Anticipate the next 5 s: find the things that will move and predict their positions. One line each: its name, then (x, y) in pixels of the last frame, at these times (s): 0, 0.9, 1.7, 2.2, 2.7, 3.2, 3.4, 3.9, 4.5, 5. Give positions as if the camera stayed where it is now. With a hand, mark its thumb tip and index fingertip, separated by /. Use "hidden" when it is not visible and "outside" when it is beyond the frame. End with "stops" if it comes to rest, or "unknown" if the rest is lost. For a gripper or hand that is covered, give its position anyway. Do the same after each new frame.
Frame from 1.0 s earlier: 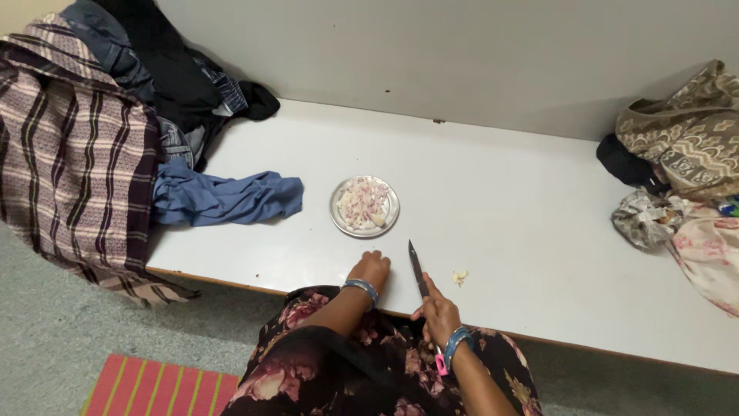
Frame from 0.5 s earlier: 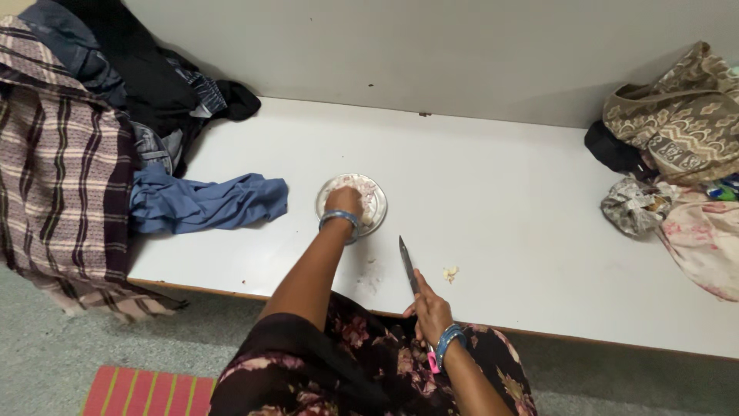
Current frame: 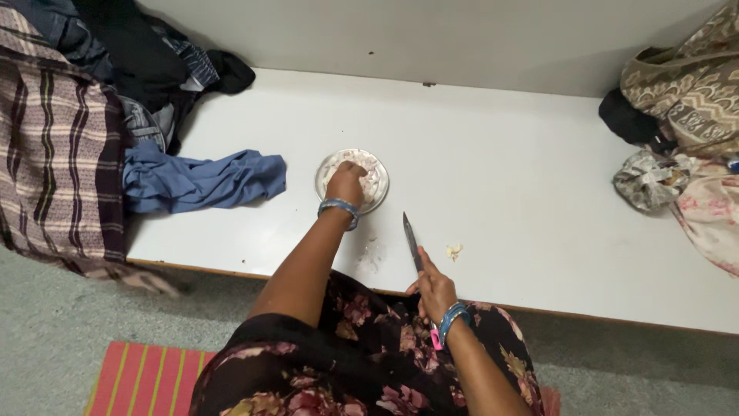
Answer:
left hand: (354, 182)/(363, 176) (370, 268)/(379, 254) (365, 237)/(366, 238) (360, 191)/(355, 172) (361, 247)/(363, 246) (358, 256)/(368, 248) (375, 271)/(376, 264) (376, 270)/(378, 263) (340, 197)/(342, 196) (338, 171)/(343, 167)

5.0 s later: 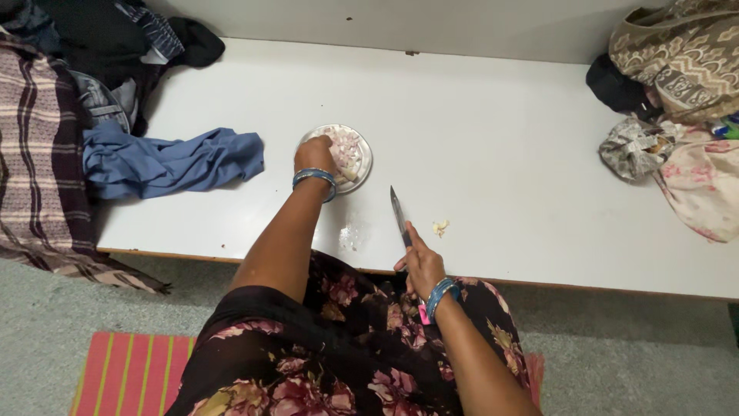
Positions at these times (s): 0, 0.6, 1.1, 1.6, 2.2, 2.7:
left hand: (324, 148)/(329, 143) (334, 184)/(335, 175) (357, 248)/(361, 243) (343, 204)/(341, 206) (327, 164)/(332, 155) (328, 167)/(333, 160)

